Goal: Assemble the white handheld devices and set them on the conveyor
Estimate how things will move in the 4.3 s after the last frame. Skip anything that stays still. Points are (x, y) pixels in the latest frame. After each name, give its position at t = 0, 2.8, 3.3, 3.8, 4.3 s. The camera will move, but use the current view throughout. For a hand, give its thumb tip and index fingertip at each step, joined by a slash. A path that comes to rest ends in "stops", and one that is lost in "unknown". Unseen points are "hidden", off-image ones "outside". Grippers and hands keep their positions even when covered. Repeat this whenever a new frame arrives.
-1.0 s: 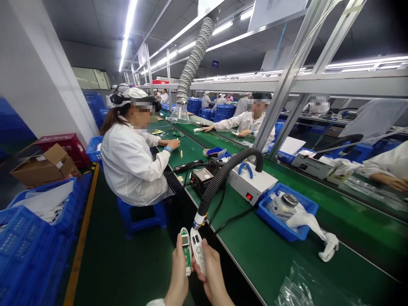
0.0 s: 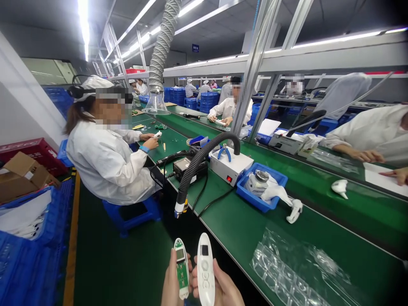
white front cover with buttons: (205, 269) hidden hidden outside outside
left hand: (179, 246)/(190, 258) outside outside outside outside
right hand: (214, 256)/(195, 262) outside outside outside outside

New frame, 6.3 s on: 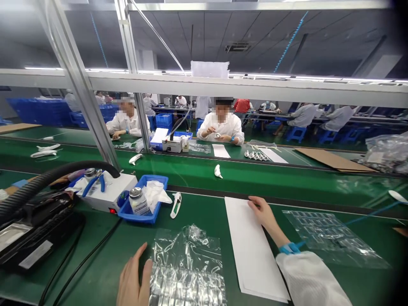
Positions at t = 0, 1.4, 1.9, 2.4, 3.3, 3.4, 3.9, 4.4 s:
white device body with green circuit board: (176, 204) (176, 204) (176, 204) (176, 204) (206, 244) (203, 246) (167, 258) (173, 280)
right hand: (249, 201)/(249, 199) (259, 209)/(256, 209) (261, 206)/(258, 208) (263, 208)/(258, 210) (221, 248)/(220, 245) (215, 247)/(217, 250) (196, 235)/(198, 242) (210, 225)/(213, 229)

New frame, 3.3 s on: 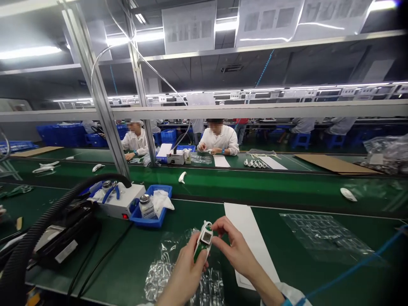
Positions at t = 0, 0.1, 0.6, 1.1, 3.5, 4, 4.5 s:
white device body with green circuit board: (205, 241) (203, 244) (172, 258) (178, 274) hidden hidden outside
white front cover with buttons: (348, 194) (348, 194) (348, 194) (348, 194) (286, 185) (228, 228) (101, 267)
left hand: (208, 248)/(207, 235) (205, 254)/(203, 239) (172, 251)/(173, 248) (176, 263)/(179, 270) unknown
right hand: (212, 235)/(212, 235) (208, 236)/(210, 240) (195, 233)/(197, 239) (209, 227)/(212, 231) (290, 190)/(295, 191) (237, 237)/(224, 235) (213, 284)/(209, 276)

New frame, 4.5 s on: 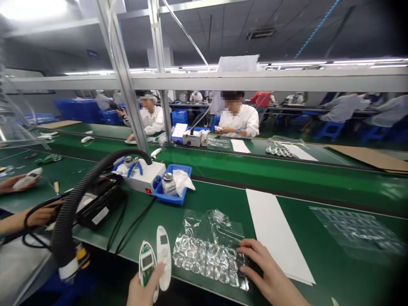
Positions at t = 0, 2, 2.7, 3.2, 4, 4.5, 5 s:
white device body with green circuit board: (148, 268) (174, 265) (212, 268) (210, 272) (182, 290) outside outside
white front cover with buttons: (164, 257) (206, 257) (237, 260) (233, 266) (184, 283) outside outside
small clear display lens: hidden hidden (239, 257) (228, 255) (199, 262) hidden hidden
left hand: (170, 260)/(165, 264) (189, 266)/(183, 265) (226, 271)/(224, 269) (224, 275)/(222, 275) (197, 286)/(195, 285) outside outside
right hand: (241, 263)/(236, 255) (242, 249)/(243, 259) (243, 252)/(246, 267) (233, 250)/(235, 263) (195, 271)/(198, 269) (76, 283)/outside (81, 284)/outside

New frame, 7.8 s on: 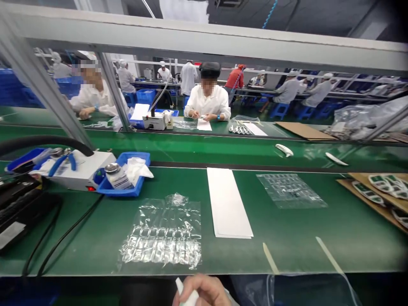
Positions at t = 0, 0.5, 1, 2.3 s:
white device body with green circuit board: hidden (225, 221) (222, 216) (203, 242)

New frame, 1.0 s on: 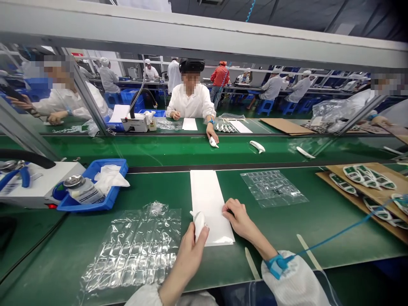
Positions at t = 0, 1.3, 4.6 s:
white device body with green circuit board: (199, 226) (173, 262) (137, 140)
white device body with green circuit board: (258, 146) (258, 146) (166, 233)
left hand: (207, 226)/(205, 223) (162, 237)/(186, 253) (160, 240)/(168, 235)
right hand: (226, 210)/(226, 214) (180, 234)/(180, 247) (169, 220)/(160, 219)

